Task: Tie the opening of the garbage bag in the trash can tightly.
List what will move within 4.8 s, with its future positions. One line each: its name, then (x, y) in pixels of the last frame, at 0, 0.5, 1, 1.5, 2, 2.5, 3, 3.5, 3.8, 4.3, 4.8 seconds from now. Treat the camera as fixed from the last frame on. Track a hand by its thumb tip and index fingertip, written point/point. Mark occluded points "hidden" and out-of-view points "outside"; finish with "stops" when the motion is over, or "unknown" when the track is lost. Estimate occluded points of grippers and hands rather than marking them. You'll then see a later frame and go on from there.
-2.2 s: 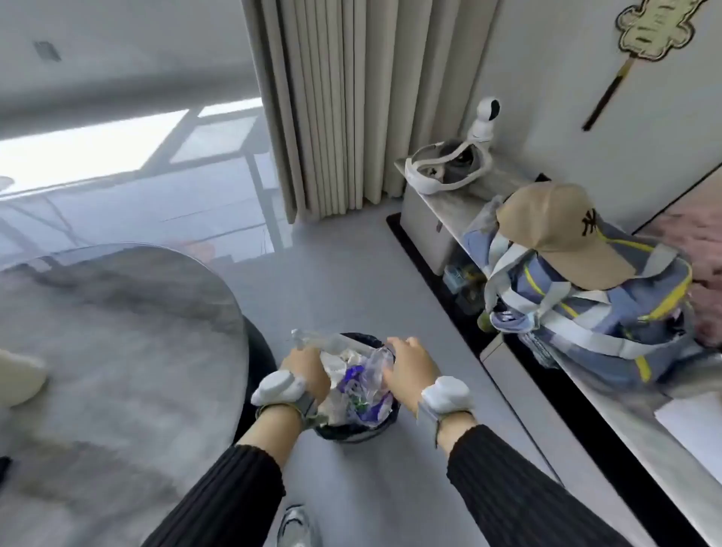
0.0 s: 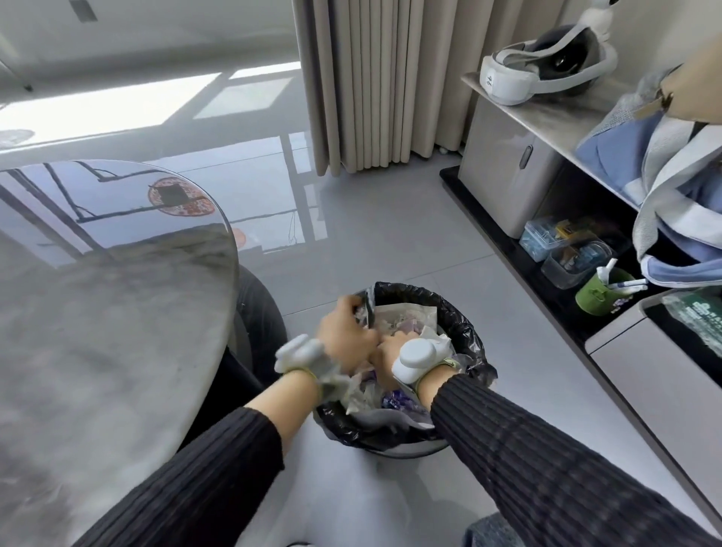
left hand: (370, 332)/(367, 318) (365, 309)/(377, 299) (340, 315)/(357, 329) (422, 354)/(428, 340) (445, 361)/(447, 343) (418, 376)/(456, 361) unknown

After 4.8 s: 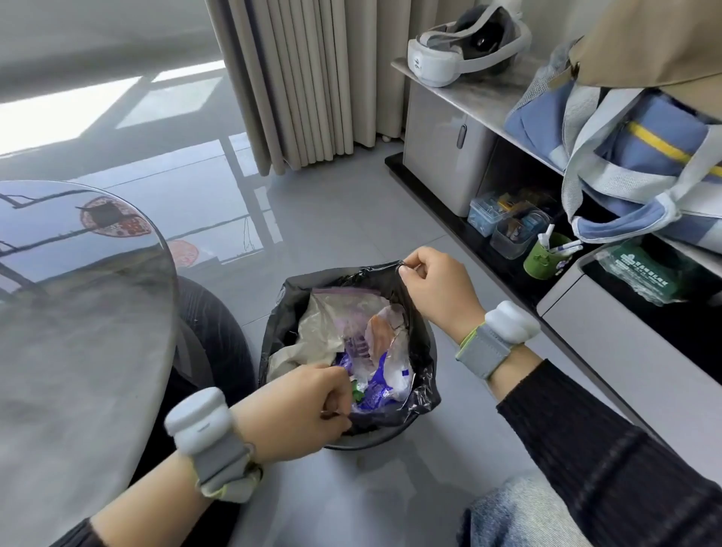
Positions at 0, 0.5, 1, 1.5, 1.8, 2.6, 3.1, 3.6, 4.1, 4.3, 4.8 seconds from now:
filled black garbage bag: (352, 352) (350, 351) (341, 352) (347, 372) (349, 377) (344, 366) (358, 360) (362, 358) (350, 349) (345, 361) (341, 360)
left hand: (349, 417)/(355, 404) (349, 373)/(351, 385) (316, 327)/(319, 325) (332, 350)/(340, 346) (339, 355)/(340, 344) (363, 364)/(324, 270) (330, 318)/(337, 315) (371, 327)/(372, 328) (330, 426)/(315, 340) (287, 411)/(294, 396) (261, 376)/(259, 358)
right hand: (405, 263)/(404, 270) (404, 264)/(402, 270) (373, 353)/(352, 306) (358, 350)/(347, 345) (353, 349)/(354, 347) (345, 316)/(351, 311) (386, 278)/(389, 268) (374, 298)/(372, 260) (375, 288)/(369, 299) (387, 278)/(383, 292) (379, 278)/(368, 280)

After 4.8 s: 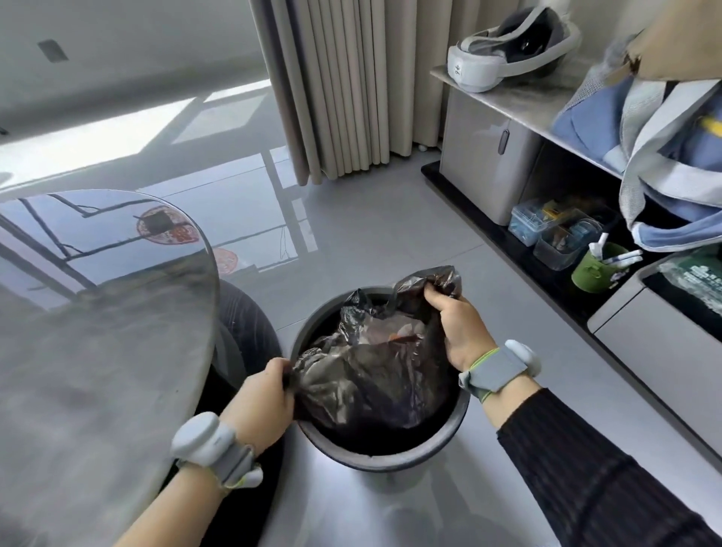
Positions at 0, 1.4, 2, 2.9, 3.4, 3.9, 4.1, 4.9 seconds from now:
filled black garbage bag: (375, 367) (374, 394) (375, 381) (391, 391) (399, 395) (399, 400) (396, 396) (402, 379)
left hand: (295, 379)/(293, 360) (366, 354)/(374, 329) (324, 316)/(334, 315) (372, 319)/(373, 337) (397, 365)/(395, 310) (391, 336)/(396, 343) (401, 351)/(401, 334) (429, 395)/(422, 374)
right hand: (417, 283)/(405, 286) (348, 331)/(348, 328) (380, 324)/(374, 340) (376, 352)/(378, 348) (401, 308)/(390, 301) (371, 336)/(374, 338) (394, 306)/(391, 314) (431, 279)/(418, 283)

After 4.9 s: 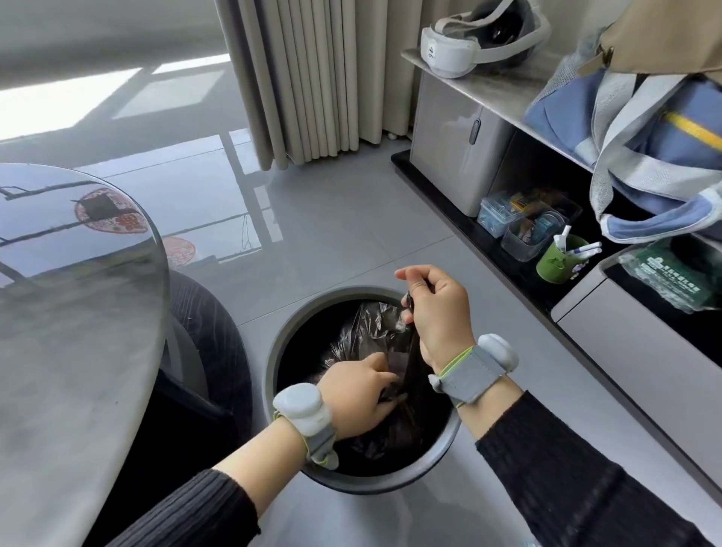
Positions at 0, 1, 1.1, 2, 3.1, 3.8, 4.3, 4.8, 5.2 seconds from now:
filled black garbage bag: (378, 378) (373, 384) (368, 385) (374, 391) (382, 411) (387, 411) (379, 400) (364, 413) (358, 402)
left hand: (406, 393)/(398, 371) (369, 352)/(369, 351) (375, 343)/(370, 350) (376, 366)/(384, 385) (381, 374)/(393, 367) (378, 330)/(397, 361) (369, 364)/(387, 353) (357, 360)/(354, 362) (334, 417)/(348, 410)
right hand: (409, 270)/(396, 275) (372, 350)/(413, 363) (387, 346)/(399, 355) (392, 358)/(403, 361) (357, 350)/(347, 347) (385, 325)/(388, 332) (375, 336)/(357, 343) (349, 349)/(368, 377) (351, 335)/(362, 341)

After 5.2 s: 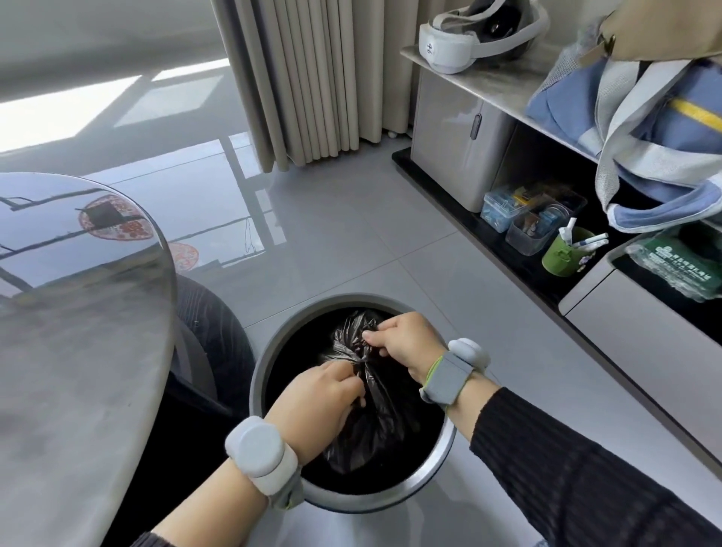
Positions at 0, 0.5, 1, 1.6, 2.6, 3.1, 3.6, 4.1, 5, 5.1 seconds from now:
filled black garbage bag: (367, 400) (360, 406) (358, 405) (366, 410) (368, 406) (364, 403) (361, 404) (366, 404) (354, 403) (352, 399)
left hand: (343, 416)/(356, 408) (377, 372)/(394, 383) (370, 364)/(383, 380) (368, 354)/(385, 373) (360, 345)/(376, 353) (352, 356)/(364, 355) (338, 373)/(356, 362) (347, 408)/(358, 408) (272, 341)/(291, 287) (269, 341)/(292, 289)
right hand: (357, 334)/(369, 339) (360, 329)/(361, 334) (369, 335)/(370, 339) (386, 341)/(383, 344) (356, 359)/(360, 360) (368, 352)/(372, 356) (352, 351)/(350, 360) (359, 343)/(357, 348) (346, 372)/(339, 356) (345, 363)/(339, 351)

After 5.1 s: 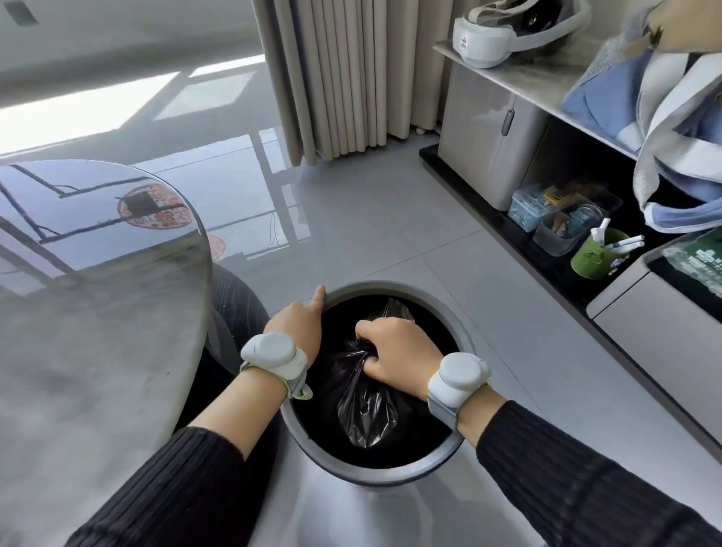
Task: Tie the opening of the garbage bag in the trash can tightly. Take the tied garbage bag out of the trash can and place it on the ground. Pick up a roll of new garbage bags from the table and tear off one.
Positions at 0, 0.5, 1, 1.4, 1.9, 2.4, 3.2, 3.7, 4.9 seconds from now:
filled black garbage bag: (372, 386) (373, 371) (386, 299) (352, 163) (331, 244) (312, 266) stops
left hand: (296, 324)/(319, 276) (303, 309)/(332, 277) (290, 191)/(323, 191) (328, 6)/outside (300, 164)/(301, 161) (290, 254)/(292, 243) (251, 255)/(254, 244) outside outside
right hand: (369, 349)/(363, 337) (370, 305)/(357, 292) (381, 134)/(366, 118) outside (328, 184)/(307, 160) (329, 284)/(308, 254) (268, 268)/(266, 257) outside outside

